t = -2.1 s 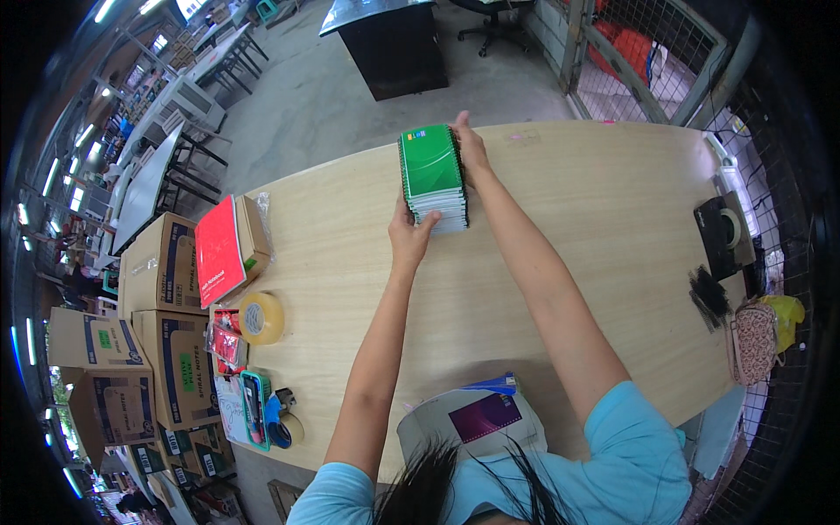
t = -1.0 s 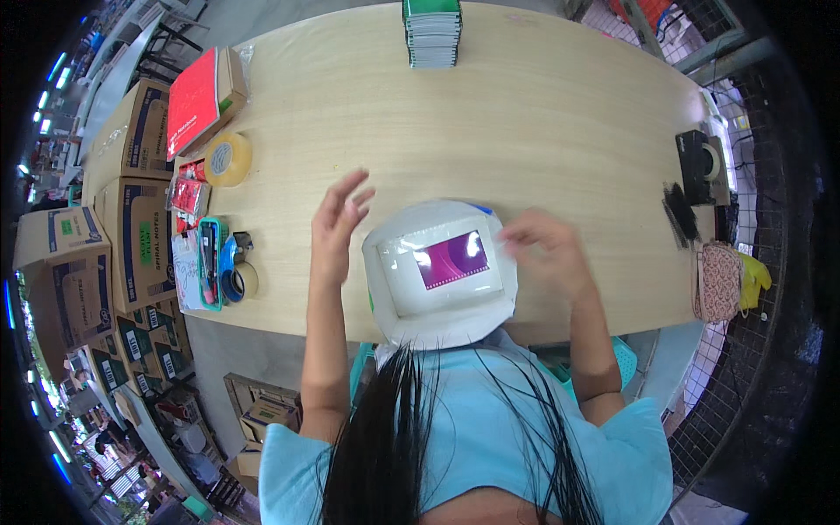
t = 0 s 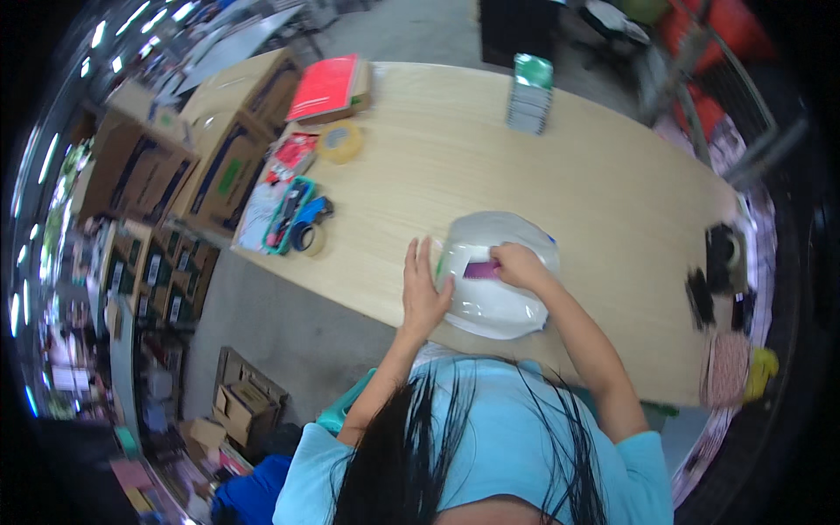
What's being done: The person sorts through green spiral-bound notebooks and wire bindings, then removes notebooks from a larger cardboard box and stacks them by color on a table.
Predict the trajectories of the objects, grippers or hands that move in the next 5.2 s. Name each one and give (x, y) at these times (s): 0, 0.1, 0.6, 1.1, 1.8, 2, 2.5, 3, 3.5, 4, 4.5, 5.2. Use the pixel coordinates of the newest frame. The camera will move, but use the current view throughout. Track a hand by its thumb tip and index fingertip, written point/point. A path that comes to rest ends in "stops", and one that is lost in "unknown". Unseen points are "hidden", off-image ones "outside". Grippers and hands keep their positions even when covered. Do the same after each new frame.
blue and white open carton: (496, 278) (493, 277) (505, 279) (568, 253) (695, 195) stops
purple notebook cover: (483, 270) (489, 264) (491, 255) (466, 226) (472, 277) (471, 293) (342, 180) (284, 122) (276, 145) (282, 146) stops
clear plastic packet of red covers: (294, 151) (294, 151) (294, 151) (294, 151) (294, 151) (294, 151) (294, 151) (315, 167) (300, 166) stops
left hand: (444, 279)/(424, 242) (446, 278)/(424, 240) (473, 282)/(465, 264) (461, 255)/(474, 246) (457, 301)/(452, 293) (449, 305)/(445, 295) (296, 207)/(294, 199) (286, 159)/(286, 161) (280, 160)/(281, 157) (278, 161)/(276, 160) (275, 155)/(273, 155) (277, 149)/(276, 151)
right hand: (495, 271)/(493, 260) (492, 267)/(489, 254) (503, 263)/(503, 250) (585, 293)/(593, 281) (648, 233)/(654, 228) (521, 272)/(518, 257) (349, 166)/(345, 159) (286, 108)/(288, 104) (267, 133)/(267, 132) (272, 135)/(269, 138) (271, 143)/(269, 145) (276, 141)/(274, 145)

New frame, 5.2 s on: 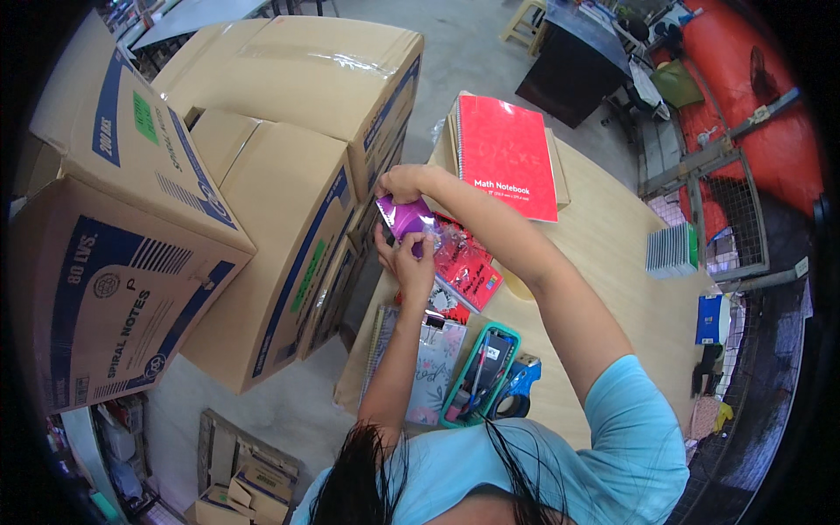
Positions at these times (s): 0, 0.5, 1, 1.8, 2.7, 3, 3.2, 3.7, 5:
purple notebook cover: (408, 218) (419, 223) (413, 222) (412, 226) (413, 224) (416, 222) (423, 222) (433, 244) (461, 275)
right hand: (398, 203)/(385, 203) (406, 215)/(397, 210) (401, 217)/(390, 212) (399, 223)/(387, 218) (399, 214)/(384, 211) (405, 214)/(398, 210) (409, 213)/(403, 208) (412, 234)/(399, 230) (443, 242)/(438, 244)

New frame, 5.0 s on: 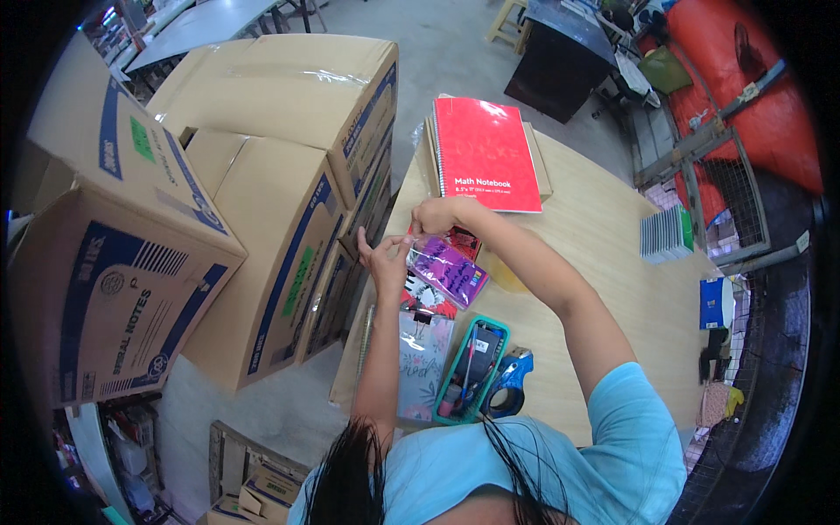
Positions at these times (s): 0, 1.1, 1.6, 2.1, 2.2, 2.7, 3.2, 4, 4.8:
purple notebook cover: (448, 270) (441, 250) (462, 247) stops
clear plastic packet of red covers: (444, 269) (439, 251) (462, 250) stops
cardboard box of notebooks: (269, 496) (269, 496) (269, 496) (269, 496) (269, 496) (269, 496) (269, 496) (266, 498) (250, 483)
right hand: (428, 239)/(423, 241) (438, 243)/(446, 194) (556, 386)/(567, 355) unknown

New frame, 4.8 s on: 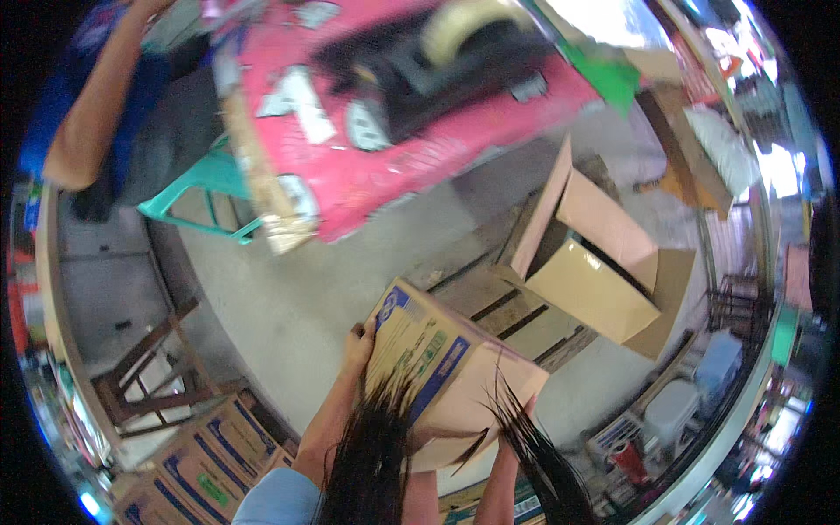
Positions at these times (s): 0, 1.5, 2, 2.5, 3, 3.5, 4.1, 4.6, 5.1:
cardboard box of notebooks: (449, 377) (29, 267) hidden hidden hidden hidden hidden hidden (48, 326)
left hand: (365, 320)/(362, 327) (44, 321)/(57, 314) unknown

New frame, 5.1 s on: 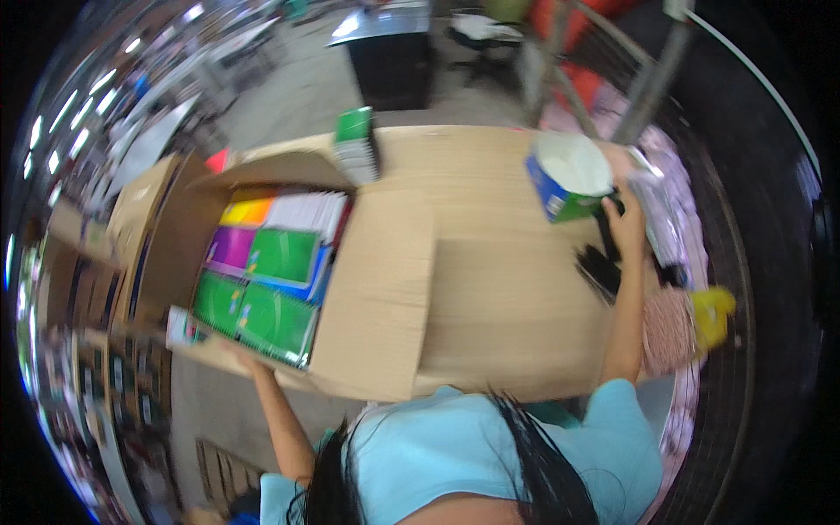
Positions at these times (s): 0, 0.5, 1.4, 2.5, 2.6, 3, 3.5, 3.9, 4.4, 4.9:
cardboard box of notebooks: (276, 276) (292, 281) (544, 250) (540, 254) (540, 254) (540, 254) (540, 254) (540, 254) (557, 240) (544, 254)
green spiral notebook: (283, 255) (283, 255) (283, 255) (283, 255) (283, 255) (566, 247) (538, 225) (487, 218) (454, 330) (465, 334)
left hand: (220, 340)/(231, 323) (261, 332)/(266, 314) (451, 238)/(476, 245) (375, 432)/(391, 417) (383, 425)/(398, 412) (388, 394)/(394, 387) (378, 330)/(387, 310) (460, 247)/(459, 209) (410, 336)/(435, 304) (431, 331)/(446, 324)
right hand: (605, 203)/(608, 183) (396, 274)/(392, 269) (601, 341)/(600, 332) unknown

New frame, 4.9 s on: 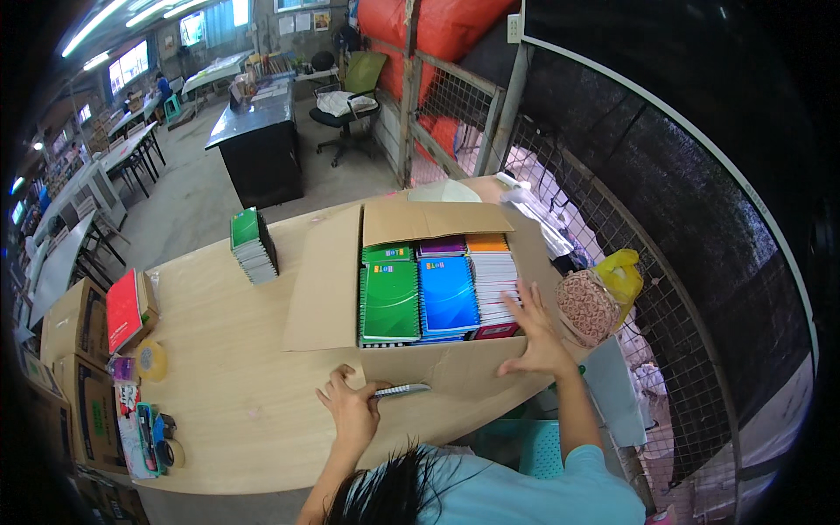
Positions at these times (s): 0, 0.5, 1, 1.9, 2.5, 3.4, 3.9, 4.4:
green spiral notebook: (399, 390) (428, 390) (404, 403) (290, 410) (278, 409) (264, 397) (263, 389) (253, 397)
small bunch of green spiral notebooks: (387, 252) (387, 252) (387, 252) (375, 244) (365, 245) (378, 179) (251, 205) (183, 223)
left hand: (368, 395)/(378, 383) (409, 403)/(416, 387) (394, 419)/(393, 402) (281, 421)/(282, 402) (271, 418)/(272, 404) (256, 405)/(256, 390) (257, 404)/(253, 385) (248, 407)/(240, 396)
right hand: (497, 355)/(507, 293) (496, 296)/(487, 266) (431, 207)/(430, 188) (375, 235)/(395, 222) (382, 239)/(393, 219) (443, 158)/(438, 135) (353, 160)/(351, 134) (242, 193)/(243, 183)

